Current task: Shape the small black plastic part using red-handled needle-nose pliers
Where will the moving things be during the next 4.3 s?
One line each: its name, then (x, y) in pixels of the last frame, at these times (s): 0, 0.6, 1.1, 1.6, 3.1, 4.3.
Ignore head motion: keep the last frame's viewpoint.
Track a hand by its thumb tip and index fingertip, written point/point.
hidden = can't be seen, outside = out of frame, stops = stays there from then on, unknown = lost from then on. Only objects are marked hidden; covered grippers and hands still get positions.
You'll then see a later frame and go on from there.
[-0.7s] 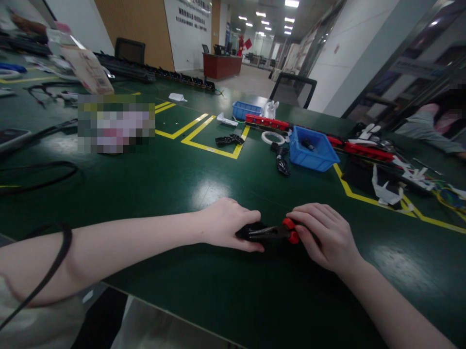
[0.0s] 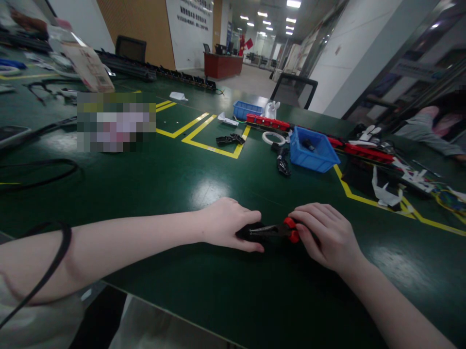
red-handled needle-nose pliers: (291, 230) (287, 231) (288, 230) (285, 230) (293, 224) (288, 212)
small black plastic part: (253, 232) (254, 231) (254, 232) (254, 232) (255, 232) (233, 214)
left hand: (261, 252)/(248, 229) (263, 251)/(250, 228) (263, 251)/(250, 228) (262, 251)/(250, 228) (262, 251)/(249, 227) (238, 231)/(236, 210)
right hand: (297, 225)/(289, 220) (294, 225)/(285, 222) (294, 224)/(286, 223) (292, 224)/(284, 222) (301, 220)/(291, 216) (287, 224)/(287, 201)

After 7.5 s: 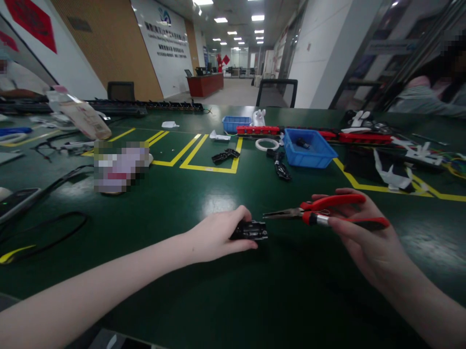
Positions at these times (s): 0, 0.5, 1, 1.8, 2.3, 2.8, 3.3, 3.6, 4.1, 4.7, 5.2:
red-handled needle-nose pliers: (309, 212) (308, 232) (302, 237) (298, 236) stops
small black plastic part: (250, 231) (261, 247) (260, 248) (260, 248) (260, 249) (260, 250) (260, 251) (262, 254) (262, 252) (262, 246) (263, 248)
left hand: (256, 248)/(252, 227) (269, 266)/(257, 251) (269, 267)/(253, 253) (270, 267)/(254, 252) (270, 270)/(255, 252) (269, 271)/(255, 252) (269, 274)/(253, 253) (267, 280)/(256, 252) (270, 282)/(255, 251) (271, 271)/(255, 248) (271, 275)/(256, 249)
right hand: (326, 216)/(335, 191) (332, 229)/(328, 205) (321, 235)/(319, 209) (318, 228)/(313, 211) (315, 229)/(310, 213) (313, 225)/(308, 213) (309, 227)/(306, 215) stops

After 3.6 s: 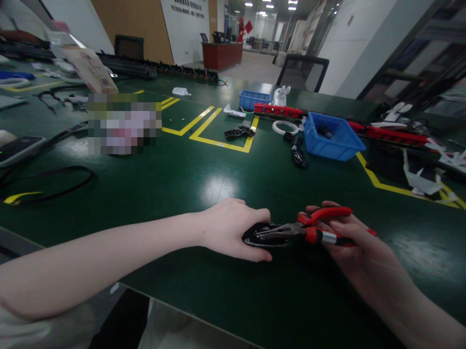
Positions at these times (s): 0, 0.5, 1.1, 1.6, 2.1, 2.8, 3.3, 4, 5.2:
left hand: (272, 260)/(263, 232) (276, 263)/(262, 231) (278, 253)/(262, 228) (277, 256)/(263, 229) (278, 255)/(262, 229) (277, 256)/(260, 230) (276, 259)/(261, 231) (275, 258)/(259, 232) (276, 252)/(261, 227)
right hand: (327, 216)/(322, 205) (333, 211)/(325, 204) (331, 214)/(325, 204) (329, 213)/(321, 205) (326, 211)/(315, 206) (333, 208)/(319, 203) (332, 210)/(324, 202) (327, 211)/(322, 204) (324, 217)/(323, 204)

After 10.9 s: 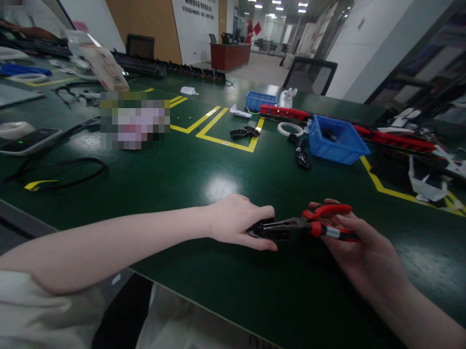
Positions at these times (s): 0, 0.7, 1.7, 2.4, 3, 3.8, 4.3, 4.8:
left hand: (276, 252)/(265, 226) (276, 251)/(265, 225) (276, 254)/(265, 227) (276, 265)/(263, 228) (277, 270)/(263, 231) (278, 266)/(264, 232) (275, 263)/(263, 233) (274, 263)/(263, 233)
right hand: (333, 211)/(328, 202) (327, 213)/(325, 205) (332, 215)/(329, 205) (331, 216)/(331, 205) (334, 217)/(333, 205) (337, 221)/(336, 205) (331, 217)/(326, 205) (328, 219)/(328, 206)

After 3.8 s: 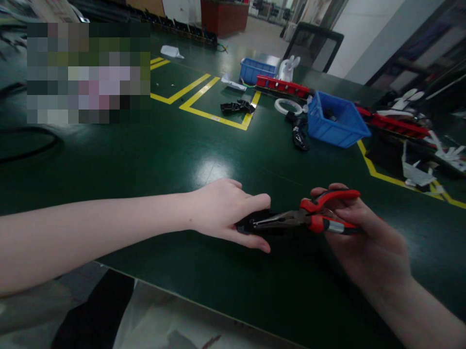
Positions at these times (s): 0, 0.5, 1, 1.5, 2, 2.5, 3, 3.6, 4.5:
left hand: (268, 253)/(255, 217) (265, 249)/(253, 218) (264, 249)/(253, 218) (266, 250)/(250, 219) (269, 245)/(252, 216) stops
right hand: (336, 206)/(335, 189) (330, 201)/(323, 189) (327, 204)/(325, 190) (334, 203)/(331, 190) (334, 203)/(331, 188) (334, 206)/(332, 187) (338, 199)/(328, 187) (335, 198)/(326, 188) (334, 205)/(333, 189)

